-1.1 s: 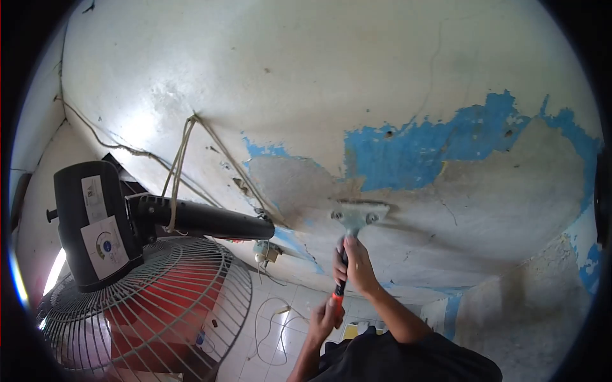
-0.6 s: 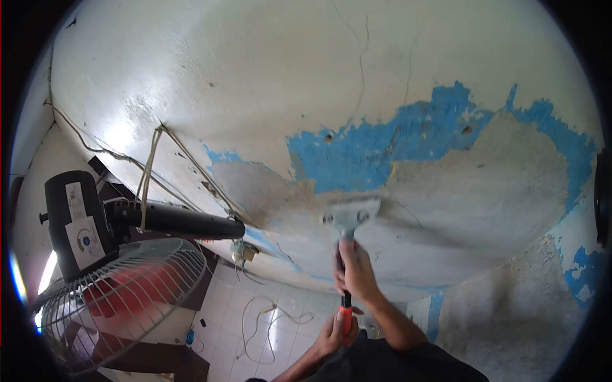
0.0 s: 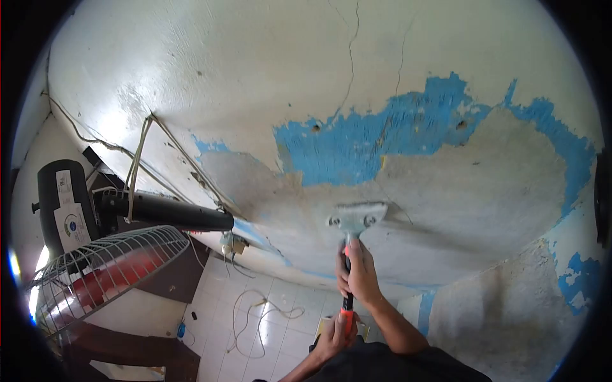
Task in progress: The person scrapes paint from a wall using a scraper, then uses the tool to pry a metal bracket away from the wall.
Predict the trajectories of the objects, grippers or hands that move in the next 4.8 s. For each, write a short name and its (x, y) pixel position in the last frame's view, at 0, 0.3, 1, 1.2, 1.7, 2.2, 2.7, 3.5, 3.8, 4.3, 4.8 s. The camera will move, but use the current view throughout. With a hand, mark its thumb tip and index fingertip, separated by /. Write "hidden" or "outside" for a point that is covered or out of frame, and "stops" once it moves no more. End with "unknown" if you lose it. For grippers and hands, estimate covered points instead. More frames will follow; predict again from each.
metal paint scraper with red and black handle: (352, 244) (351, 233) (341, 243) (340, 234) (346, 239) (341, 234) (332, 241) (320, 242) (316, 241) (311, 231) (310, 241)
left hand: (342, 313)/(359, 319) (337, 306)/(355, 317) (326, 312)/(337, 333) (325, 311)/(336, 331) (330, 305)/(339, 326) (322, 307)/(337, 328) (314, 306)/(327, 327) (301, 301)/(313, 322) (300, 300)/(313, 322) (292, 294)/(303, 317) (292, 297)/(303, 320)
right hand: (353, 235)/(338, 253) (355, 222)/(336, 240) (341, 233)/(325, 250) (341, 225)/(324, 244) (346, 231)/(329, 248) (341, 223)/(326, 245) (332, 232)/(319, 250) (319, 233)/(307, 249) (314, 233)/(305, 250) (307, 225)/(298, 242) (307, 232)/(297, 249)

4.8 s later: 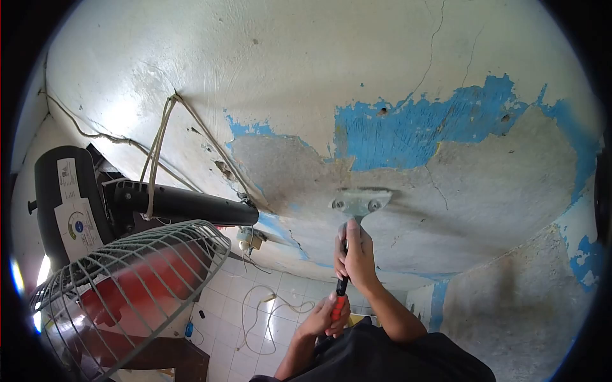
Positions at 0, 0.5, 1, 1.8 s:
metal paint scraper with red and black handle: (351, 230) (353, 219) (350, 228) (351, 218)
left hand: (332, 291)/(342, 314) (325, 285)/(333, 309) (325, 288)/(331, 314) (320, 282)/(328, 311)
right hand: (353, 221)/(341, 239) (358, 210)/(342, 229) (360, 215)/(342, 234) (358, 204)/(341, 227)

